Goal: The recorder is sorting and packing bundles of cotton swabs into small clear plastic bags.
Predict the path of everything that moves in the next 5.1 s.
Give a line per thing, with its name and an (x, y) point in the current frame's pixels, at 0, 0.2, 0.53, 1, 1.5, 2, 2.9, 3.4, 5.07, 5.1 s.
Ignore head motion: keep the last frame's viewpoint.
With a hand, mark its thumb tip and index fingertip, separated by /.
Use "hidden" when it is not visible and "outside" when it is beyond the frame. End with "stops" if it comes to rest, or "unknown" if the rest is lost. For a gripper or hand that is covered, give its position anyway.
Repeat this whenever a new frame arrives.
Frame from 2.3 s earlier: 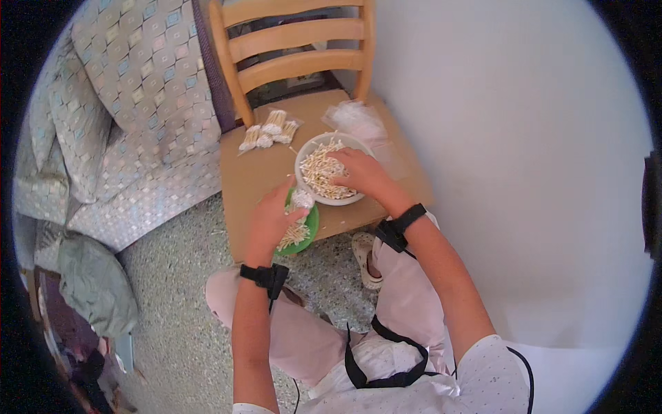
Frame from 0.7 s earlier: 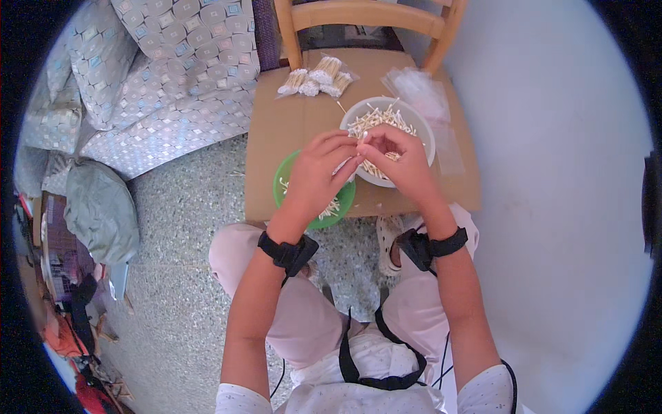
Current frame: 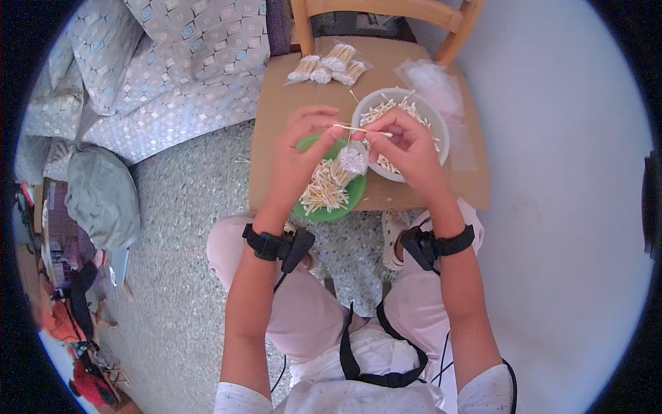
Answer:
clear plastic bag of cotton swabs: (349, 165) (349, 165) (349, 165) (349, 165) (349, 165) (349, 165) (358, 166) (363, 166) (359, 174) (359, 174)
wooden cotton swab: (363, 130) (344, 136) (340, 123) (328, 134) hidden hidden hidden hidden hidden hidden
left hand: (338, 137)/(338, 129) (330, 134)/(332, 128) (315, 129)/(316, 123) (316, 132)/(315, 126) (320, 149)/(321, 134) (384, 178)/(381, 125) (374, 157)/(367, 138) (368, 175)/(360, 130) (357, 155)/(352, 135) (360, 157)/(355, 137)
right hand: (369, 135)/(370, 131) (350, 151)/(351, 147) (363, 128)/(360, 124) (334, 155)/(331, 156) (383, 126)/(384, 119) (407, 146)/(407, 142) (379, 155)/(376, 150) (366, 159)/(364, 155) (396, 127)/(399, 122) (392, 131)/(394, 125)

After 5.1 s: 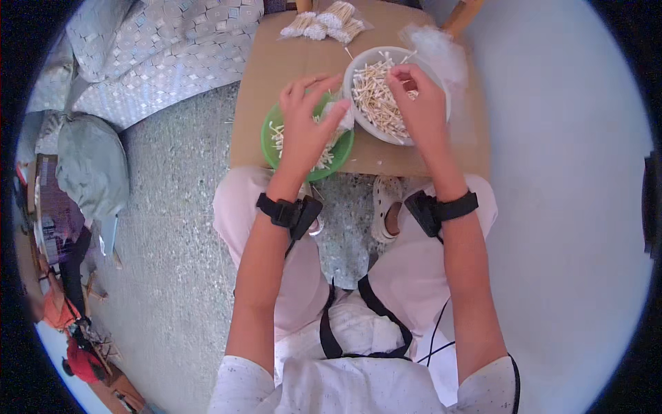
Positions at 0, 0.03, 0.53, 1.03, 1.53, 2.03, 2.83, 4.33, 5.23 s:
wooden cotton swab: hidden hidden (344, 98) (363, 88) (352, 93) (335, 111) (345, 87) (375, 79) (352, 98)
left hand: (342, 108)/(338, 87) (346, 112)/(341, 90) (333, 103)/(333, 96) (344, 110)/(343, 105) (334, 104)/(332, 96) (331, 107)/(330, 101) (323, 102)/(320, 93) (310, 93)/(304, 88) (348, 147)/(324, 70)
right hand: (387, 83)/(391, 78) (382, 86)/(385, 80) (351, 109)/(351, 107) (369, 90)/(365, 96) (370, 87)/(368, 90) (333, 132)/(336, 130) (358, 88)/(355, 82) (375, 82)/(371, 76) (358, 97)/(360, 87)

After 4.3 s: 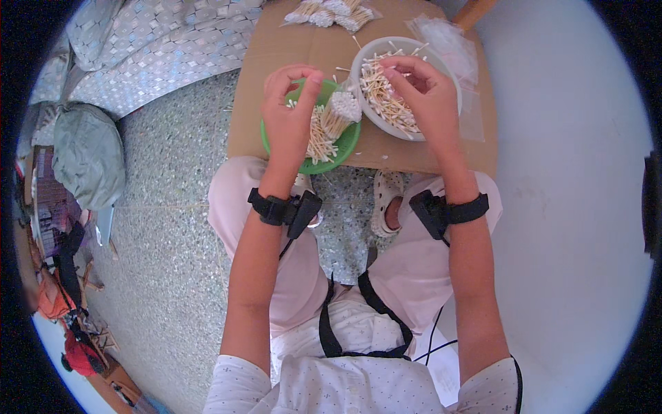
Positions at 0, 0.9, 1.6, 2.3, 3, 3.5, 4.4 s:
wooden cotton swab: (387, 69) (362, 88) (358, 92) (359, 97) (355, 104) hidden hidden
left hand: (317, 80)/(311, 75) (354, 139)/(333, 57) (354, 128)/(338, 63) (354, 128)/(344, 66) (353, 127)/(345, 69) (353, 126)/(346, 67) (353, 212)/(354, 203)
right hand: (387, 73)/(383, 65) (367, 87)/(370, 77) (361, 95)/(364, 84) (369, 103)/(366, 93) (354, 109)/(356, 101) (357, 126)/(354, 114) (390, 166)/(386, 97)

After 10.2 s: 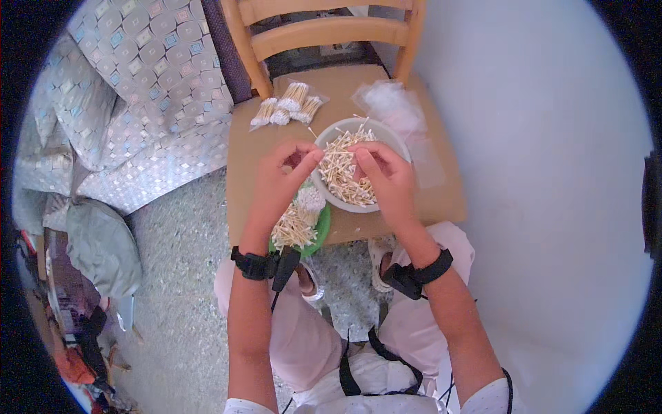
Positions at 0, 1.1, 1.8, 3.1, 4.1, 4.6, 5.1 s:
clear plastic bag of cotton swabs: (306, 207) (306, 207) (311, 203) (311, 202) (313, 200) (310, 175) (304, 161)
wooden cotton swab: (339, 151) (342, 154) (331, 165) (314, 189) hidden hidden hidden
left hand: (323, 160)/(320, 159) (322, 162)/(320, 157) (315, 213)/(316, 154) (307, 214)/(314, 167) (306, 206)/(309, 184) (303, 184)/(299, 157) (289, 157)/(285, 131)
right hand: (364, 152)/(352, 152) (350, 158)/(345, 151) (332, 170)/(335, 156) (319, 194)/(322, 187) (321, 210)/(324, 206) (318, 198)/(324, 151) (322, 193)/(319, 144)

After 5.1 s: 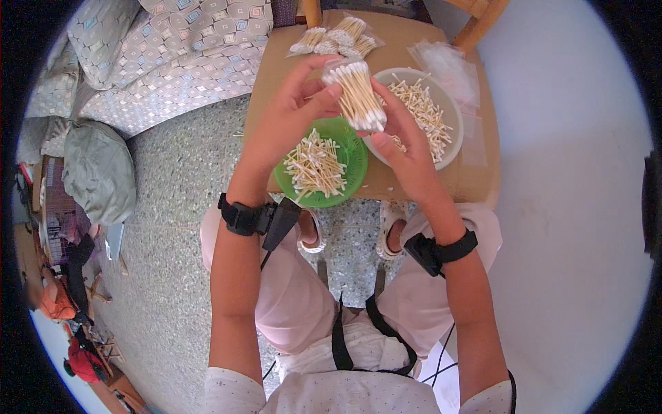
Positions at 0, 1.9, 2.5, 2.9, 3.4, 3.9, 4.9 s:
clear plastic bag of cotton swabs: (356, 95) (340, 142) (345, 134) stops
wooden cotton swab: hidden hidden hidden (386, 127) (376, 113) (363, 104) (390, 108)
left hand: (337, 87)/(336, 59) (329, 135)/(337, 127) (354, 122)/(362, 85) (380, 132)/(379, 122) (374, 121)/(367, 112) (363, 113)/(362, 104) (368, 107)/(368, 96)
right hand: (368, 137)/(374, 82) (404, 132)/(409, 109) (410, 120)/(416, 116) (388, 127)/(396, 122) (388, 125)/(390, 121) (381, 127)/(381, 122) (393, 114)/(392, 108)

